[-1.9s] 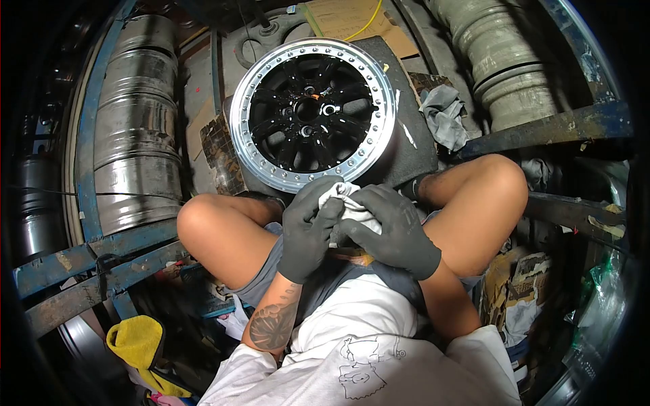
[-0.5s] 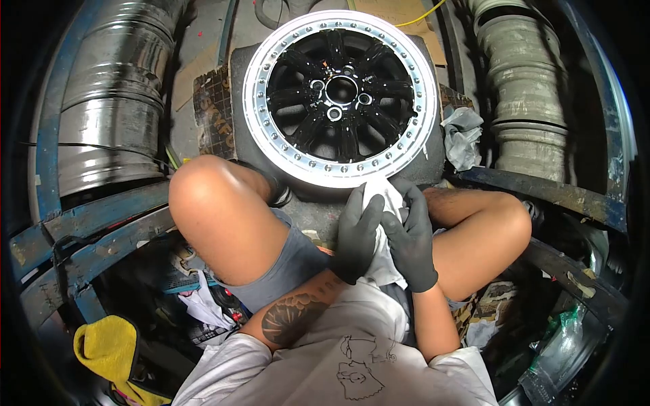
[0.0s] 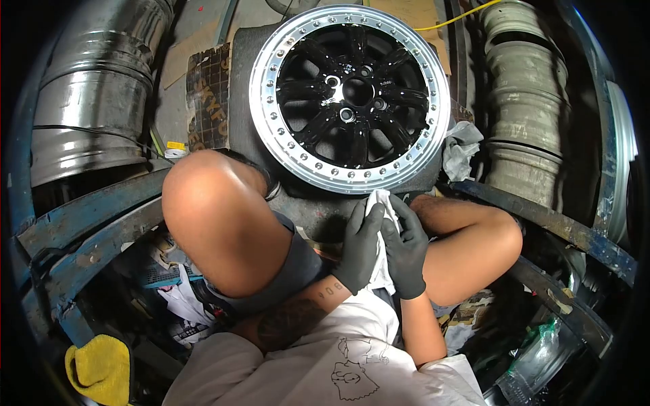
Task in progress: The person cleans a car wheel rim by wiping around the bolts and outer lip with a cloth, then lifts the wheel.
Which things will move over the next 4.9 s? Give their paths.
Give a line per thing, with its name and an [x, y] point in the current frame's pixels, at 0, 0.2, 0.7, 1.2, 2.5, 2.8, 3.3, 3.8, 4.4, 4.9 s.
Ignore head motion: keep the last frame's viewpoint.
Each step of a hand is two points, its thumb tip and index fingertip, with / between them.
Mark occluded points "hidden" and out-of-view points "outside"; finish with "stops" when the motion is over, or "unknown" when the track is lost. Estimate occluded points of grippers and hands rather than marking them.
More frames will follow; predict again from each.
white cleaning cloth: [381, 235] [380, 233] [378, 217] [360, 199] [352, 199] [343, 196] [340, 191] [342, 191] [349, 195] [347, 195]
left hand: [376, 207]/[385, 195] [375, 206]/[385, 195] [363, 205]/[372, 192] [356, 210]/[355, 191] [363, 205]/[349, 184] [359, 205]/[339, 182] [356, 202]/[340, 179] [359, 203]/[343, 183] [362, 204]/[349, 182] [355, 204]/[340, 180]
right hand: [383, 223]/[392, 197] [381, 221]/[393, 195] [375, 216]/[387, 195] [364, 204]/[367, 178] [359, 203]/[356, 181] [351, 200]/[345, 172] [351, 199]/[339, 169] [351, 202]/[337, 171] [356, 202]/[350, 173] [352, 197]/[352, 179]

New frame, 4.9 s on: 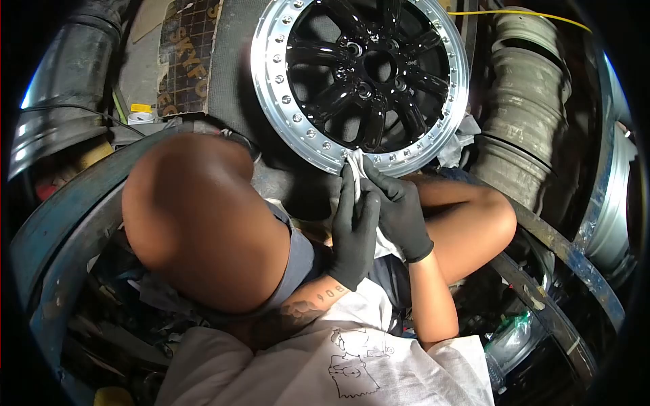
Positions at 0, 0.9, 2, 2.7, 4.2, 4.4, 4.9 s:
white cleaning cloth: [357, 183] [371, 188] [373, 196] [372, 186] stops
left hand: [371, 197]/[350, 164] [382, 206]/[370, 172] [391, 212]/[364, 169] [384, 203]/[364, 172] [391, 203]/[367, 170] stops
right hand: [363, 186]/[362, 163] [376, 197]/[381, 168] [379, 199]/[380, 166] [380, 203]/[373, 163] [377, 192]/[380, 165] stops

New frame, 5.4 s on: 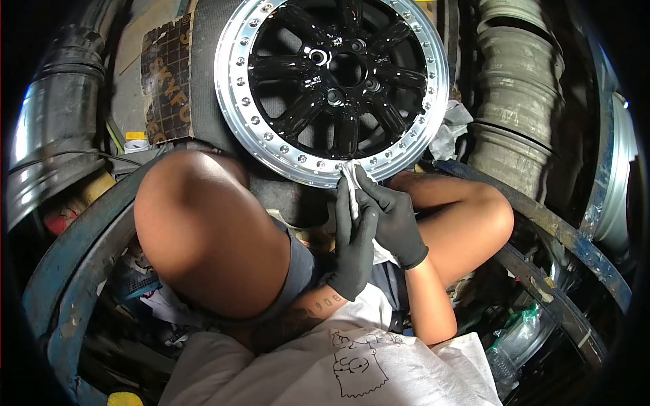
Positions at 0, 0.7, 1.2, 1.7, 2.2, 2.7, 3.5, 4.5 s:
white cleaning cloth: [352, 195] [350, 185] [350, 183] [353, 183] [353, 185] [350, 193] [363, 201] [388, 208]
left hand: [370, 210]/[346, 178] [361, 224]/[336, 190] [352, 224]/[334, 186] [355, 228]/[336, 188] [358, 225]/[338, 189] [367, 224]/[345, 189] [379, 218]/[349, 175] [394, 228]/[373, 185]
right hand: [359, 195]/[359, 169] [356, 215]/[338, 176] [347, 219]/[339, 172] [346, 218]/[338, 172] [354, 217]/[344, 176] [354, 211]/[348, 171] [364, 191]/[356, 165] [390, 198]/[387, 177]

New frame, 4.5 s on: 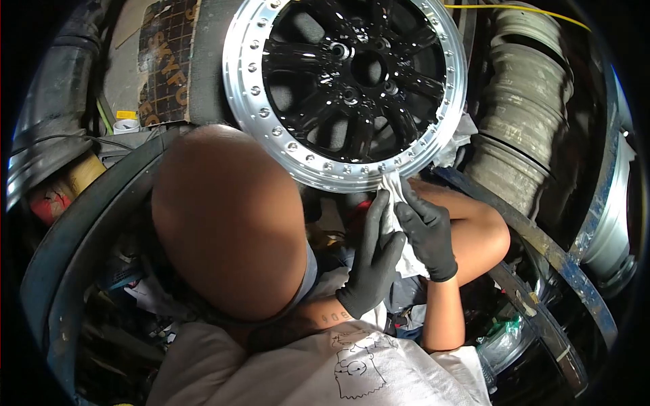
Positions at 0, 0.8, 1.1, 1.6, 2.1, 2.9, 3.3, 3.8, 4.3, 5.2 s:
white cleaning cloth: [394, 218] [387, 192] [394, 239] [370, 202] [378, 230] [381, 234] [372, 203] [374, 222] [384, 192] [374, 210]
left hand: [399, 239]/[381, 193] [371, 218]/[389, 203] [392, 234]/[377, 199] [368, 218]/[383, 203] [373, 220]/[387, 207] [378, 227]/[387, 209] [363, 218]/[380, 201] [378, 226]/[383, 210] [360, 218]/[374, 205] [380, 226]/[366, 206]
right hand: [397, 208]/[394, 185] [378, 216]/[375, 178] [392, 211]/[387, 182] [376, 214]/[376, 180] [381, 206]/[378, 180] [390, 213]/[390, 190] [378, 215]/[380, 183] [385, 207]/[387, 181] [371, 209]/[375, 179] [381, 196]/[378, 175]

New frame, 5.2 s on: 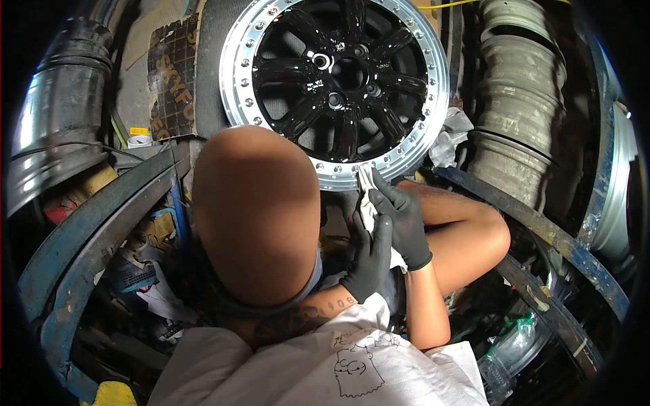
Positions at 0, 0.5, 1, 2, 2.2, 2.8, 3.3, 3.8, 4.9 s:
white cleaning cloth: [369, 208] [361, 208] [374, 188] [374, 190] [373, 189] [373, 188] [378, 190] [365, 203] [381, 212]
left hand: [377, 224]/[364, 206] [370, 219]/[371, 207] [357, 216]/[369, 204] [354, 217]/[367, 203] [354, 218]/[365, 203] [355, 215]/[373, 201] [377, 214]/[381, 203] [376, 213]/[370, 204] [381, 212]/[383, 202]
right hand: [372, 192]/[370, 173] [364, 211]/[368, 178] [361, 216]/[354, 179] [358, 217]/[356, 177] [358, 218]/[355, 177] [359, 215]/[353, 175] [374, 210]/[371, 175] [370, 205]/[369, 175] [377, 190]/[369, 168]

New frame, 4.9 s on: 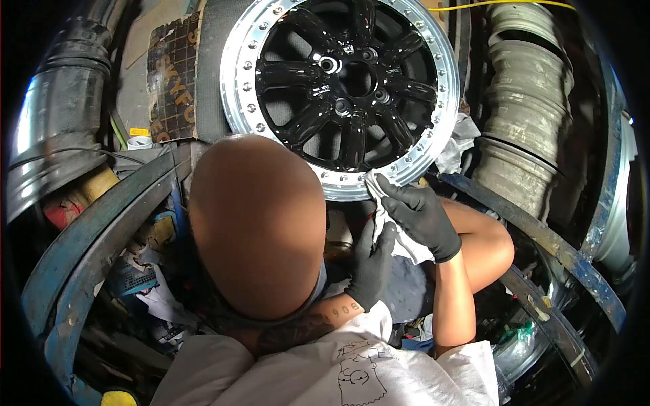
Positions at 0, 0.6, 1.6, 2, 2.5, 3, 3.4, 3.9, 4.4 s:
white cleaning cloth: [387, 223] [382, 228] [386, 220] [382, 209] [383, 223] [389, 228] [380, 215] [392, 227] [394, 224]
right hand: [383, 202]/[376, 178] [384, 211]/[377, 189] [395, 211]/[395, 185] [386, 212]/[388, 185] [392, 207]/[391, 182] [397, 212]/[397, 189] [390, 208]/[393, 182] [396, 211]/[394, 188] [397, 201]/[393, 181]

